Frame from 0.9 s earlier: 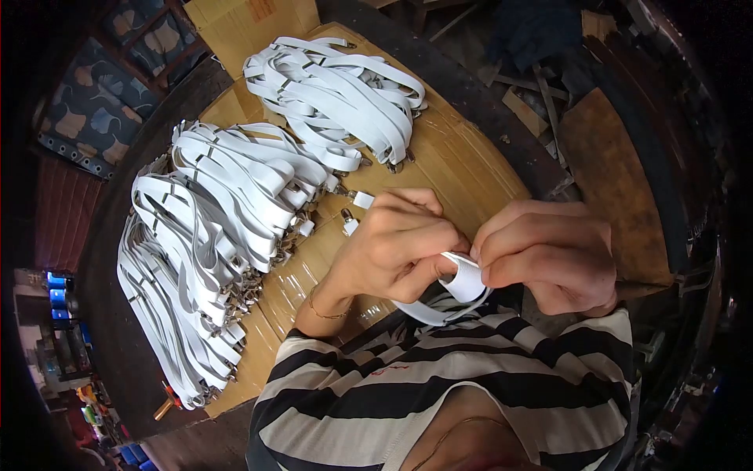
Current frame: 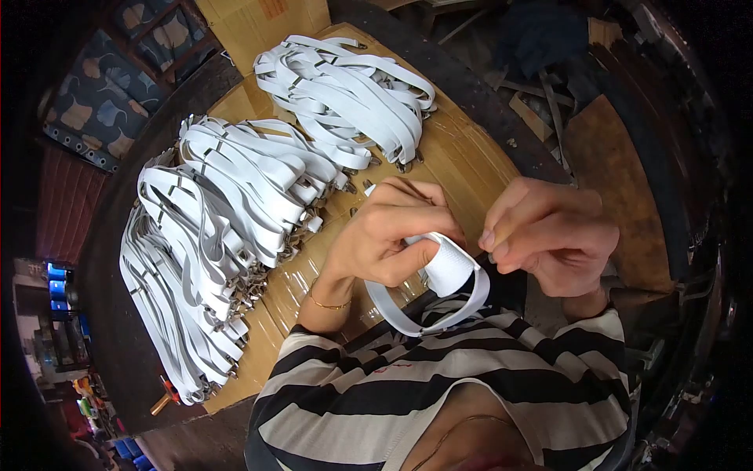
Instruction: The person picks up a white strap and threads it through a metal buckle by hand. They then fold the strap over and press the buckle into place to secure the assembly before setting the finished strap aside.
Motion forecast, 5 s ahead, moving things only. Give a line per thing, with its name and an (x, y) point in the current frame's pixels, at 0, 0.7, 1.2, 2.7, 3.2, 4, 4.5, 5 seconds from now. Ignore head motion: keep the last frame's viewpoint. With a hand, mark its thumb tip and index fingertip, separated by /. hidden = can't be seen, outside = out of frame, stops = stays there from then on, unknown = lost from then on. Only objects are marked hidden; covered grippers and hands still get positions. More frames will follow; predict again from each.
white elastic strap with metal clips: (448, 268) (454, 259) (465, 260) (475, 236) (476, 220) (468, 212) (470, 218) (467, 208)
small metal buckle: (492, 257) (473, 244) hidden (492, 216) (494, 198) (521, 165) (503, 173) (484, 182)
left hand: (441, 248)/(456, 238) (443, 238)/(451, 233) (467, 247)/(459, 242) (443, 216)/(454, 204) (449, 205)/(453, 195) (425, 201)/(450, 181) (426, 207)/(450, 181) (433, 197)/(444, 178)
right hand: (494, 259)/(496, 254) (483, 231)/(483, 230) (504, 253)/(502, 244) (502, 213)/(510, 214) (502, 196)/(502, 187) (526, 175)/(521, 148) (496, 200)/(491, 193) (493, 185)/(491, 175)

